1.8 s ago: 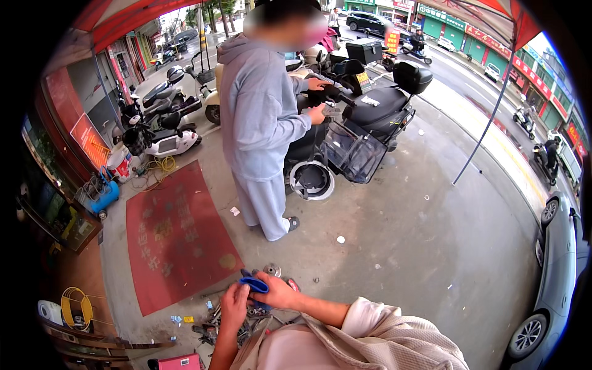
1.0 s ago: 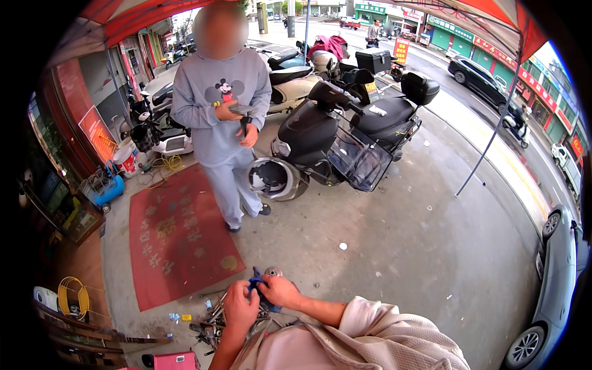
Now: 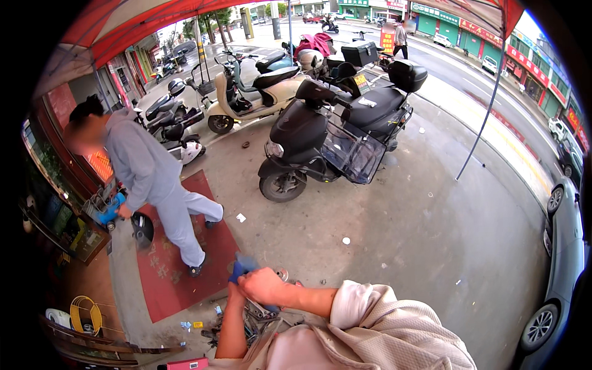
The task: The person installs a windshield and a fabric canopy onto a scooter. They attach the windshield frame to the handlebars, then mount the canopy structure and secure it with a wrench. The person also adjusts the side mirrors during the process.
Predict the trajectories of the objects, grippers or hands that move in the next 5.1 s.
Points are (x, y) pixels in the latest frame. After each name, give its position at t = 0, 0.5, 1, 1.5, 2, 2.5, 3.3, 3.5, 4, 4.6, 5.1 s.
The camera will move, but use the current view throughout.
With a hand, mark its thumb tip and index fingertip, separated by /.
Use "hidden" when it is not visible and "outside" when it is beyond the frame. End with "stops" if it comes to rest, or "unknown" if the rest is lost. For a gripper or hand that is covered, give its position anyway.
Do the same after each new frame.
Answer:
left hand: (238, 265)/(243, 263) (194, 257)/(203, 244) (181, 271)/(187, 261) (224, 285)/(230, 286) (241, 290)/(246, 290) (273, 273)/(278, 279) (390, 184)/(394, 187) (408, 164)/(405, 178) (414, 136)/(410, 145) (388, 120)/(385, 119) (353, 138)/(349, 142)
right hand: (243, 288)/(249, 285) (231, 312)/(234, 307) (231, 320)/(235, 316) (247, 279)/(245, 276) (251, 296)/(248, 284) (283, 281)/(285, 273) (389, 185)/(383, 178) (403, 154)/(401, 148) (406, 131)/(400, 135) (369, 135)/(365, 134) (370, 141)/(371, 144)

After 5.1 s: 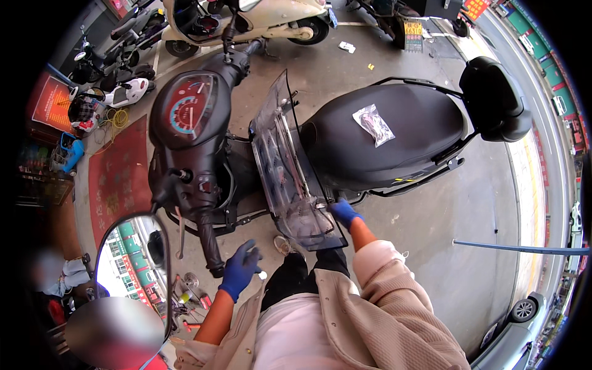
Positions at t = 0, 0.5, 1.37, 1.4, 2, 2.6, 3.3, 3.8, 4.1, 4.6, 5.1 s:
folded clear windshield with frame and fabric canopy: (289, 171) (289, 171) (249, 176) (249, 175) (250, 182) (252, 180) (253, 182) stops
left hand: (256, 254)/(254, 244) (254, 235)/(242, 225) (251, 233)/(248, 230) (252, 233)/(249, 230) (245, 233)/(243, 230) stops
right hand: (330, 206)/(333, 206) (274, 244)/(266, 240) (262, 195)/(264, 193) (259, 194)/(262, 191) (291, 203)/(288, 202) (309, 212)/(304, 207) (305, 214)/(302, 210) (296, 215)/(296, 209) (298, 216)/(300, 216) (300, 218)/(298, 216) (318, 213)/(315, 205)

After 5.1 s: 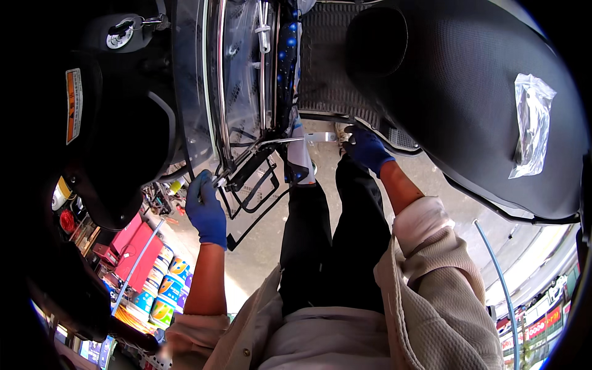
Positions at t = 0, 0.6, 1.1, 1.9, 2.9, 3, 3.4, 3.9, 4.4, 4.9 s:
folded clear windshield with frame and fabric canopy: (241, 85) (243, 76) (244, 67) (249, 58) (249, 61) (257, 71) (249, 145) (251, 292) (191, 309) outside
left hand: (205, 183)/(206, 173) (207, 185)/(208, 175) (210, 184)/(210, 175) (212, 180)/(210, 170) (251, 213)/(247, 203) (262, 229)/(258, 219) (219, 298)/(186, 291) (224, 357)/(171, 341) outside outside
right hand: (346, 146)/(347, 130) (311, 147)/(319, 137) (312, 148)/(319, 136) (270, 48)/(268, 48) (228, 100)/(229, 102) (236, 135)/(237, 133) (237, 226)/(238, 223) (256, 292)/(254, 280) (320, 243)/(326, 230) (312, 289)/(321, 291)

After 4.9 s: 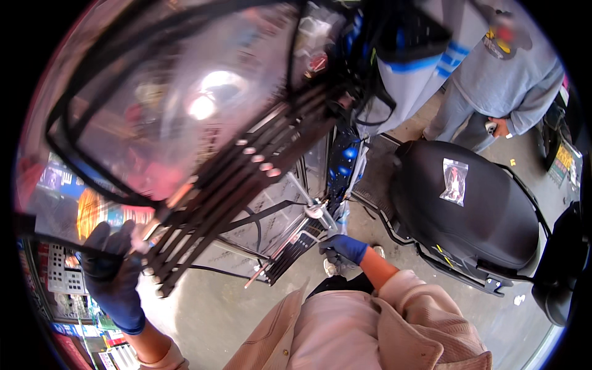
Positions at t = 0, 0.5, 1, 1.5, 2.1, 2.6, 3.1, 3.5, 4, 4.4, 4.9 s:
folded clear windshield with frame and fabric canopy: (264, 162) (180, 154) (131, 105) (145, 109) (143, 97) (151, 86) (144, 135) (166, 132) (161, 120) (175, 107) (187, 108)
left hand: (130, 255)/(104, 223) (133, 272)/(127, 261) (174, 198)/(174, 190) (191, 191)/(192, 186) (172, 225)/(168, 219) (173, 224)/(166, 216) (168, 224)/(168, 216) (177, 224)/(178, 218) (155, 226)/(149, 217) (153, 217)/(144, 203) (154, 215)/(155, 208)
right hand: (320, 245)/(322, 253) (376, 197)/(374, 199) outside outside outside/(355, 8) outside/(355, 4) (398, 51)/(400, 59) (373, 61)/(374, 77) (383, 59)/(383, 76) (386, 73)/(387, 84) (370, 86)/(370, 96)

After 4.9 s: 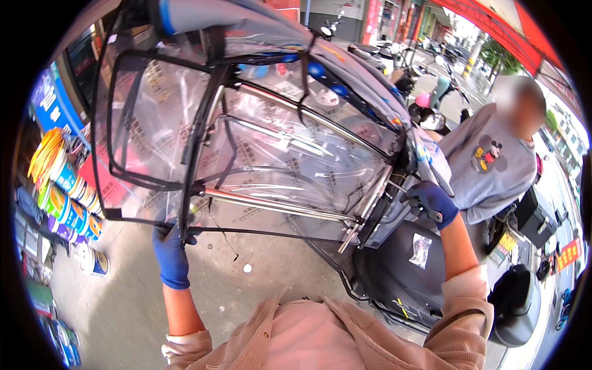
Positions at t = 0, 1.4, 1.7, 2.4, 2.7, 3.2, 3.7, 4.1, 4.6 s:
folded clear windshield with frame and fabric canopy: (282, 143) (259, 191) (260, 192) (343, 174) (338, 180) (319, 166) (280, 137) (270, 152) (283, 153)
left hand: (177, 223)/(177, 215) (227, 271)/(227, 261) (227, 272)/(226, 264) outside (390, 61)/(374, 47) (184, 85)/(181, 87) (200, 213)/(201, 205) (203, 234)/(217, 229) (207, 247)/(213, 238)
right hand: (406, 192)/(402, 197) (413, 187)/(407, 194) (413, 188)/(408, 194) (300, 258)/(294, 264) (285, 267)/(277, 277) (350, 247)/(338, 254) (427, 180)/(425, 183) (417, 167)/(423, 170) (407, 185)/(404, 181)

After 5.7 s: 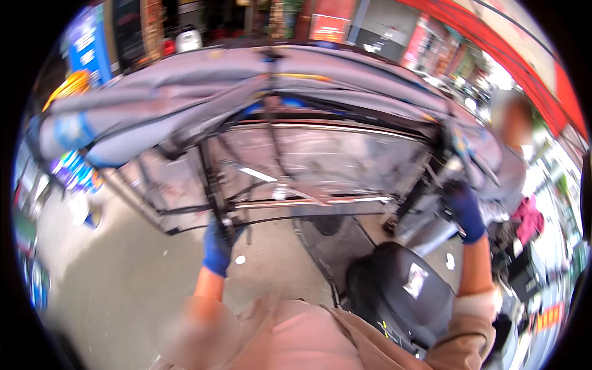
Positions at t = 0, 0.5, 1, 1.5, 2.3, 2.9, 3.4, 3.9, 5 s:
folded clear windshield with frame and fabric canopy: (296, 143) (316, 150) (318, 175) (283, 276) (287, 259) (303, 257) (315, 252) (337, 235) (339, 231)
left hand: (224, 222)/(228, 217) (219, 226)/(227, 220) (227, 243)/(223, 229) (226, 284)/(223, 272) (227, 291)/(225, 279) (240, 312)/(241, 300) (271, 306)/(268, 298) (297, 267)/(297, 264) (230, 299)/(229, 299)
right hand: (442, 189)/(438, 191) (440, 197)/(435, 202) (429, 230)/(423, 230) (358, 291)/(359, 285) (351, 280)/(353, 279) (344, 267)/(344, 266) (349, 251)/(350, 253) (371, 233)/(372, 237) (349, 247)/(354, 245)

